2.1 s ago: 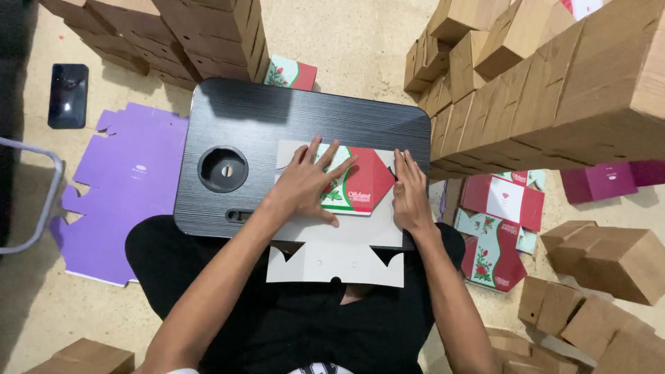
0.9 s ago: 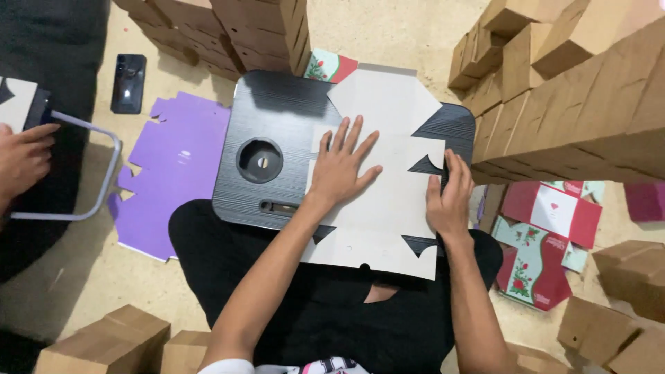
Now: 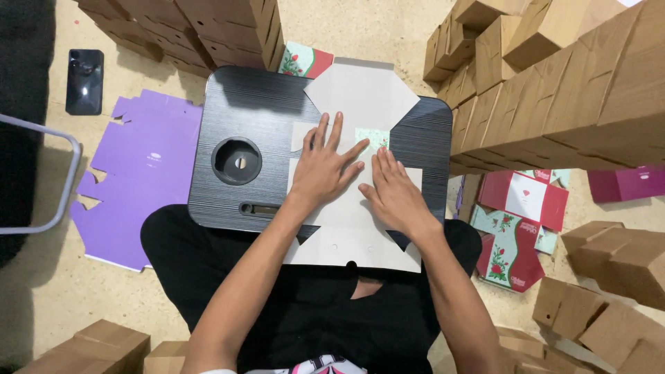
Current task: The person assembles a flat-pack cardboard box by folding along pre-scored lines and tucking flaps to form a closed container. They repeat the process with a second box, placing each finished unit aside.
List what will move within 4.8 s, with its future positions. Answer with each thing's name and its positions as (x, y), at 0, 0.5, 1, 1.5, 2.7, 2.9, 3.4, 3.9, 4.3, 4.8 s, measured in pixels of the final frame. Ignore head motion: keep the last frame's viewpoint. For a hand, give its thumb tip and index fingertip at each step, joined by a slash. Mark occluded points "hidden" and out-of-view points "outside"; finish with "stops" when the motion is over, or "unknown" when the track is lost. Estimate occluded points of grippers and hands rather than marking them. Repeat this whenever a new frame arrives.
left hand: (365, 162)/(369, 142) (364, 161)/(369, 143) (359, 160)/(366, 142) (318, 143)/(290, 107) (343, 160)/(339, 146) (356, 178)/(354, 159) (334, 162)/(316, 138) (309, 200)/(285, 184) (312, 210)/(289, 197) (312, 212)/(292, 193)
right hand: (358, 184)/(373, 158) (361, 160)/(376, 139) (365, 182)/(376, 159) (362, 191)/(375, 156) (366, 186)/(371, 158) (368, 187)/(358, 162) (389, 174)/(405, 149) (419, 215)/(433, 192) (422, 228)/(444, 203) (359, 230)/(371, 201)

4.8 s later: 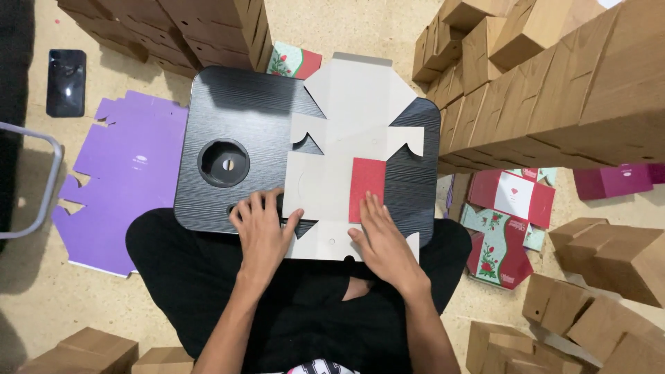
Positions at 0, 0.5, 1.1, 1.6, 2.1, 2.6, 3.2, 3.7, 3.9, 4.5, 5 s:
left hand: (300, 213)/(280, 194) (301, 210)/(282, 192) (299, 213)/(282, 192) (292, 204)/(278, 202) (323, 194)/(327, 182) (329, 190)/(330, 170) (333, 215)/(330, 172) (334, 235)/(342, 220) (310, 235)/(312, 216) (301, 242)/(289, 212) (327, 241)/(330, 209)
right hand: (347, 230)/(359, 200) (347, 192)/(365, 164) (375, 210)/(367, 179) (369, 209)/(356, 177) (367, 207)/(357, 164) (352, 232)/(347, 187) (354, 230)/(353, 170) (374, 222)/(380, 211) (397, 215)/(397, 203) (367, 279)/(363, 226) (373, 238)/(364, 224)

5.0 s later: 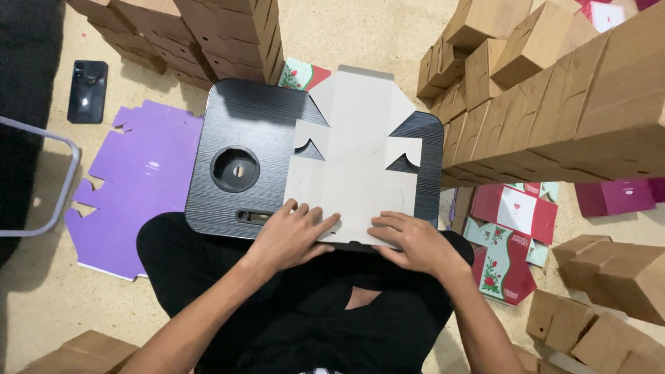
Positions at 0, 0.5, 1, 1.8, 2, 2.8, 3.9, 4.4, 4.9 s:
red and mint floral cardboard box with white inside: (354, 168) (359, 148) (353, 147) (353, 147) (353, 146) (350, 149) (312, 173) (355, 192) (361, 187)
left hand: (332, 249)/(336, 217) (336, 199)/(339, 165) (339, 203)/(343, 177) (326, 188)/(320, 158) (313, 188)/(303, 154) (396, 240)/(390, 211) (251, 244)/(258, 248) (262, 212)/(267, 204) (286, 197)/(282, 195)
right hand: (377, 247)/(368, 233) (372, 203)/(376, 162) (353, 197)/(356, 164) (351, 196)/(353, 165) (365, 197)/(369, 166) (392, 192)/(376, 167) (384, 190)/(363, 188) (391, 251)/(374, 239) (397, 255)/(382, 233)

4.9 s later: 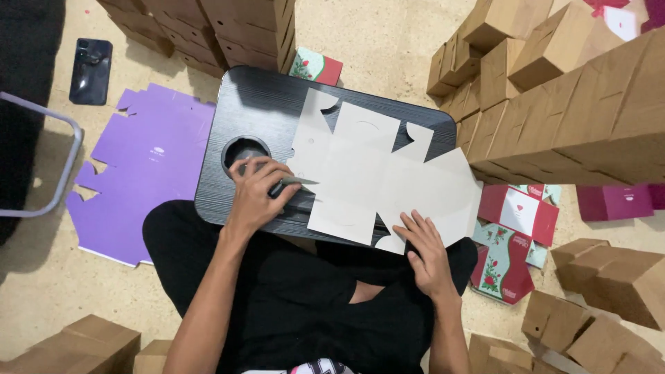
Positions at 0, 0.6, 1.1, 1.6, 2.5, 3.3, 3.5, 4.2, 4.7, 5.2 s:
red and mint floral cardboard box with white inside: (374, 179) (374, 170) stops
left hand: (299, 186)/(294, 183) (299, 183)/(294, 153) (297, 179)/(291, 162) (321, 191)/(318, 172) (296, 189)/(291, 118) (295, 195)/(289, 120) (285, 186)/(276, 108) (287, 99)/(300, 102) (302, 147)/(306, 137) (326, 150)/(323, 131)
right hand: (408, 248)/(392, 226) (310, 209)/(304, 184) (306, 208)/(299, 192) (335, 196)/(312, 191) (329, 200)/(311, 197) (329, 199)/(312, 200) (331, 199)/(312, 192) (306, 223)/(292, 210) (306, 218)/(292, 209) (305, 217)/(292, 207)

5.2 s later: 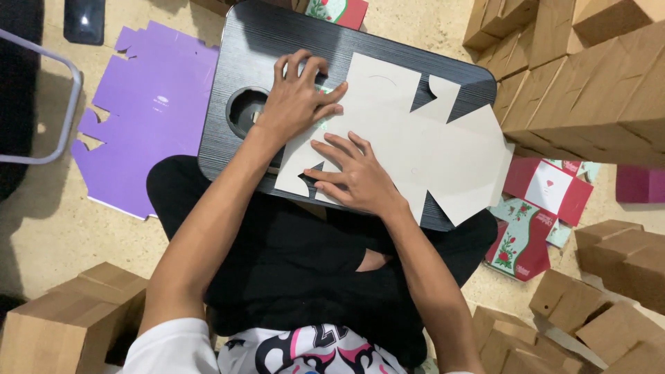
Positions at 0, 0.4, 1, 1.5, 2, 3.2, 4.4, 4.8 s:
red and mint floral cardboard box with white inside: (393, 132) (391, 132) (391, 133) (393, 133) (390, 133) (402, 141) stops
left hand: (343, 109)/(341, 87) (325, 103)/(331, 61) (348, 117)/(357, 101) (358, 195)/(378, 147) (345, 205)/(358, 185) (365, 168)/(366, 164) (367, 171)/(364, 173) (368, 170)/(366, 170)
right hand: (316, 183)/(302, 172) (316, 184)/(304, 173) (331, 173)/(331, 184) (428, 197)/(419, 185) (424, 219)/(426, 199) (435, 200)/(436, 189) (413, 174)/(411, 164) (406, 177)/(402, 162)

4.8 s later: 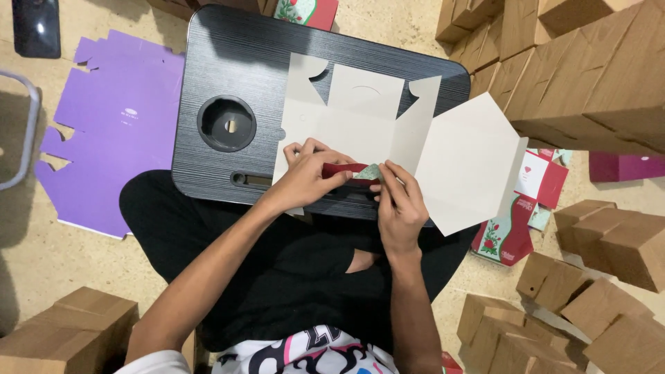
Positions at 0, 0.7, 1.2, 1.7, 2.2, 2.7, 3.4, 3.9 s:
left hand: (349, 175)/(348, 174) (350, 172)/(347, 170) (352, 179)/(349, 177) (272, 221)/(300, 175) (313, 175)/(312, 175) (341, 166)/(339, 164) (348, 180)/(349, 177) (354, 194)/(353, 188)
right hand: (388, 179)/(383, 165) (383, 181)/(386, 170) (384, 185)/(370, 167) (373, 179)/(366, 170) (374, 169)/(366, 161) (372, 166)/(365, 166) (370, 171)/(362, 173) (360, 175)/(360, 190)

